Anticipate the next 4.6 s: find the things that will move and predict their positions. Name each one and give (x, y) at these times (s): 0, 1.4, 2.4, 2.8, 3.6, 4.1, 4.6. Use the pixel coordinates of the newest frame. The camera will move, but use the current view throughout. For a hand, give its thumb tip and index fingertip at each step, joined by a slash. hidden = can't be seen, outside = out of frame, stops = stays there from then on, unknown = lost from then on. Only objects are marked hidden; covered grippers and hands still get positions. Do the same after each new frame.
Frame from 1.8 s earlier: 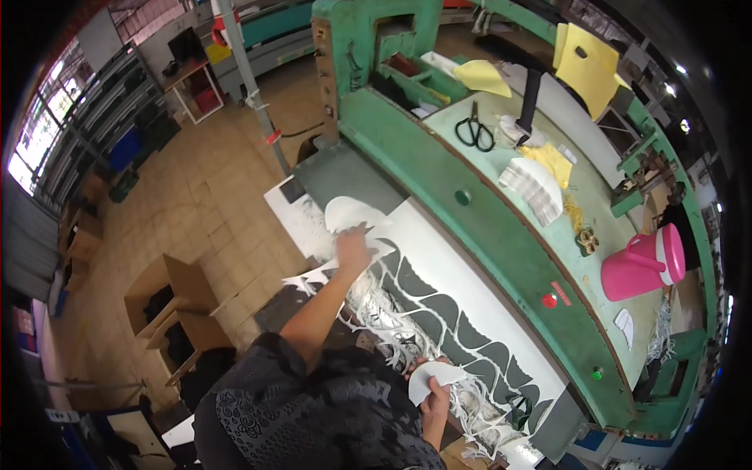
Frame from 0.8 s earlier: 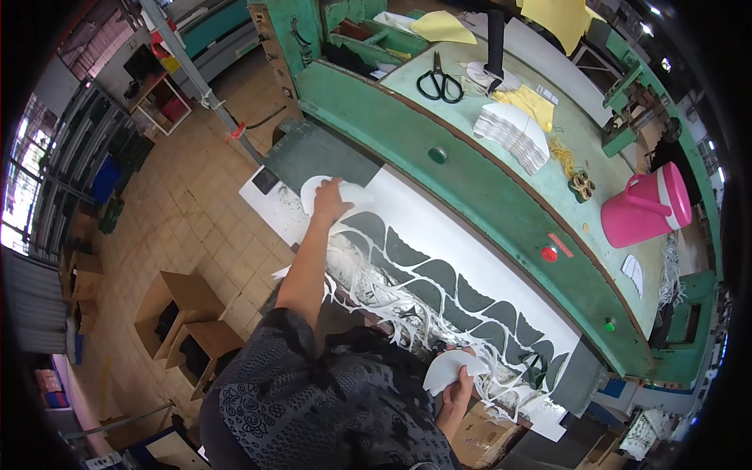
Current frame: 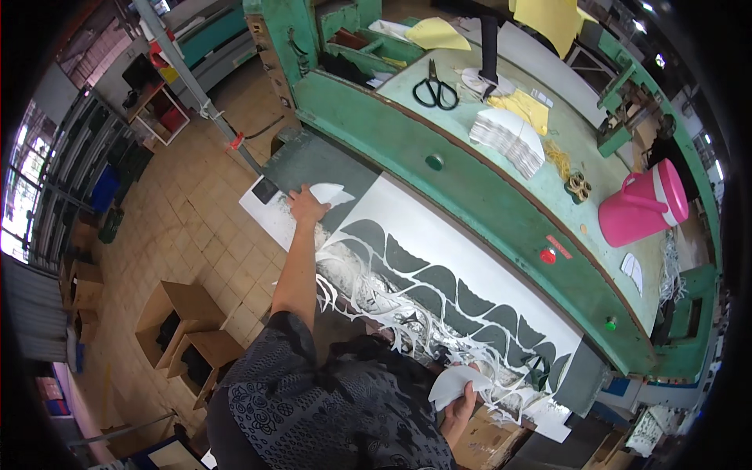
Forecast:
stack of white half-moon cut pieces: (456, 383) (488, 324) (460, 376) (463, 380) (458, 387) stops
thin stack of white half-moon cut pieces: (325, 196) (473, 316) hidden hidden hidden hidden hidden
left hand: (330, 207)/(304, 188) (468, 332)/(474, 297) (430, 364)/(452, 357) (430, 366)/(449, 362) (432, 381)/(456, 379) (430, 373)/(443, 369) (428, 384)/(455, 381)
right hand: (470, 383)/(472, 365) (479, 318)/(492, 303) (416, 365)/(457, 348) (420, 366)/(465, 348) (421, 370)/(457, 349) stops

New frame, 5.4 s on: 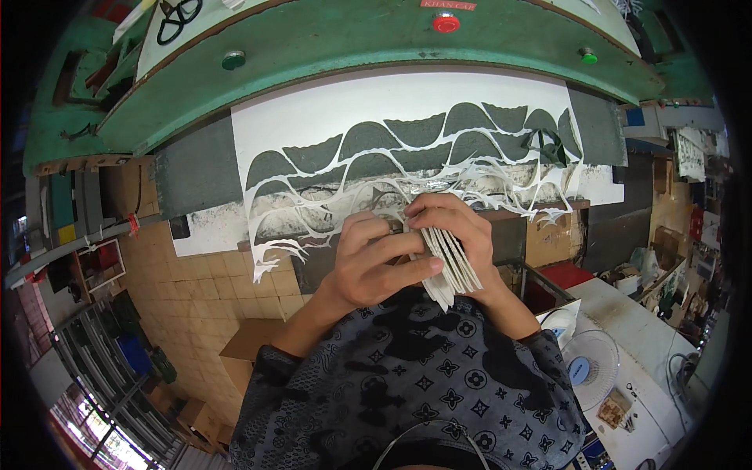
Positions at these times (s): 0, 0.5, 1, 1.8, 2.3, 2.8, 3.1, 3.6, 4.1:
stack of white half-moon cut pieces: (451, 262) (461, 250) (455, 261) (463, 256) (472, 229) (453, 211) (473, 229) (505, 186) (498, 49)
thin stack of white half-moon cut pieces: hidden hidden hidden hidden (452, 255) (423, 223) (430, 129) (580, 8) outside
left hand: (424, 270)/(437, 260) (430, 268)/(449, 248) (432, 278)/(442, 257) (436, 274)/(449, 256) (425, 249)/(443, 236) (425, 235)/(419, 209) (429, 140)/(427, 109) (586, 4)/outside (499, 71)/(471, 26)
right hand: (411, 254)/(414, 218) (400, 271)/(417, 214) (403, 263)/(418, 214) (398, 274)/(424, 213) (400, 270)/(436, 202) (427, 252)/(430, 194) (490, 194)/(471, 195) (517, 153)/(501, 148) (532, 55)/(494, 25)

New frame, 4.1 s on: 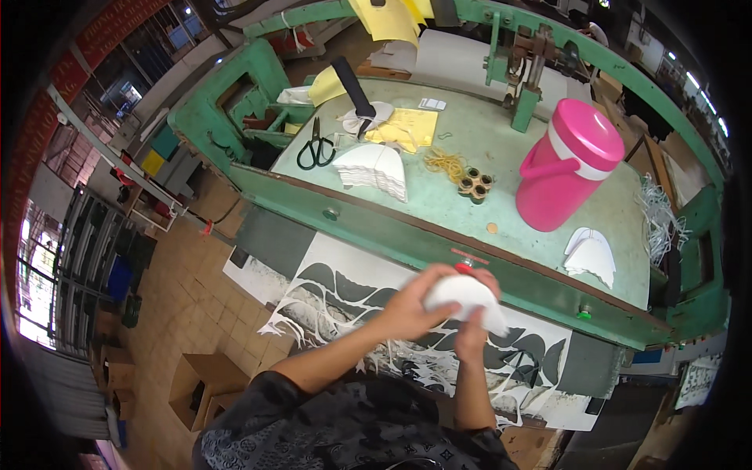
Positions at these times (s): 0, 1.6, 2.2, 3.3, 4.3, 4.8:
stack of white half-moon cut pieces: (466, 300) (338, 155) (338, 145) (353, 156) (348, 164) (345, 165)
left hand: (459, 314)/(462, 277) (334, 139)/(350, 148) (326, 132)/(345, 133) (348, 141)/(351, 117) (343, 144)/(345, 127) (343, 151)/(342, 130)
right hand: (483, 311)/(478, 280) (386, 167)/(387, 164) (351, 161)/(350, 107) (348, 161)/(341, 122) (345, 172)/(338, 130) (341, 173)/(336, 135)

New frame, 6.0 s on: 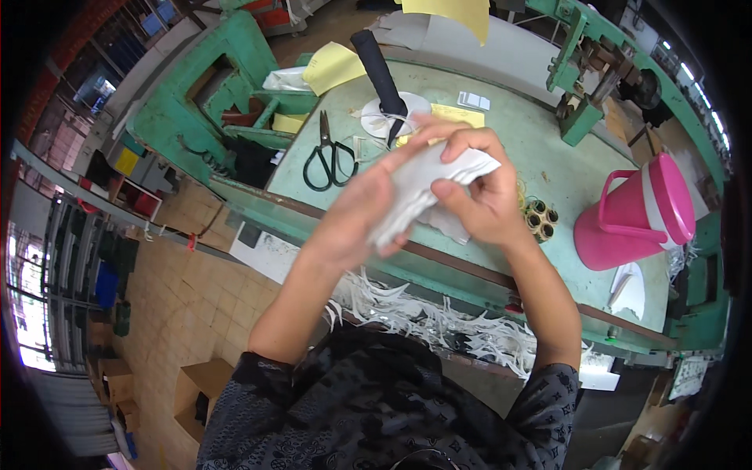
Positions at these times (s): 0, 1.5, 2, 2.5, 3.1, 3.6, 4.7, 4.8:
stack of white half-moon cut pieces: (425, 188) (431, 188) (424, 185) (403, 177) (432, 193) stops
thin stack of white half-moon cut pieces: (630, 291) (630, 291) (630, 291) (630, 291) (630, 291) (611, 281) (538, 390) (525, 393)
left hand: (394, 180)/(418, 149) (410, 207)/(424, 158) (412, 184)/(417, 163) (405, 189)/(411, 165) (352, 221)/(337, 189) (523, 320)/(525, 301) (541, 373)/(557, 352) (526, 376)/(540, 354)
right hand: (423, 196)/(431, 158) (451, 212)/(459, 187) (425, 209)/(446, 172) (410, 202)/(423, 153) (596, 280)/(611, 261) (618, 300)/(634, 275) (532, 385)/(539, 351) (512, 388)/(522, 351)

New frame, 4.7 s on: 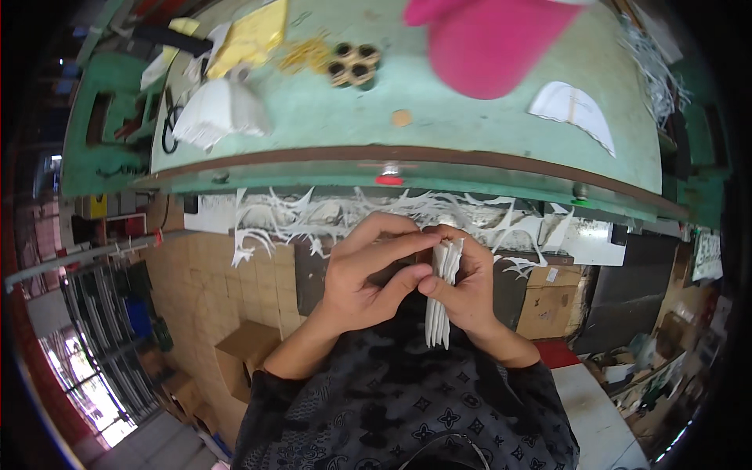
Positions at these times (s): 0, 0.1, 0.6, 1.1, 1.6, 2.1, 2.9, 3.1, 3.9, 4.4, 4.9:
thin stack of white half-moon cut pieces: (442, 291) (414, 298) (294, 293) (260, 284) (257, 279) (250, 276) (253, 281) (252, 283) (247, 285) stops
left hand: (424, 269)/(435, 236) (395, 275)/(399, 242) (275, 270)/(264, 248) (245, 257)/(241, 238) (242, 250)/(240, 233) (234, 246)/(233, 230) (232, 256)/(231, 241) (235, 261)/(231, 242) (234, 265)/(229, 246) stops
right hand: (413, 287)/(425, 235) (380, 293)/(393, 238) (274, 300)/(282, 246) (241, 288)/(259, 241) (239, 281)/(256, 236) (235, 267)/(246, 240) (248, 268)/(262, 239) (247, 276)/(256, 244) (240, 278)/(249, 244) stops

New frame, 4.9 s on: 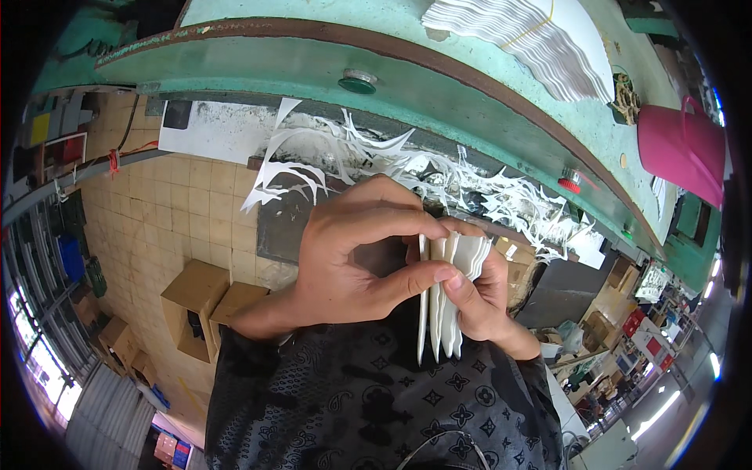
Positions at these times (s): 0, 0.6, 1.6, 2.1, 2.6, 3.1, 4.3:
left hand: (446, 263)/(443, 228) (440, 265)/(445, 222) (439, 277)/(452, 225) (450, 285)/(459, 236) (440, 262)/(458, 239) (435, 263)/(460, 241) (437, 261)/(445, 234)

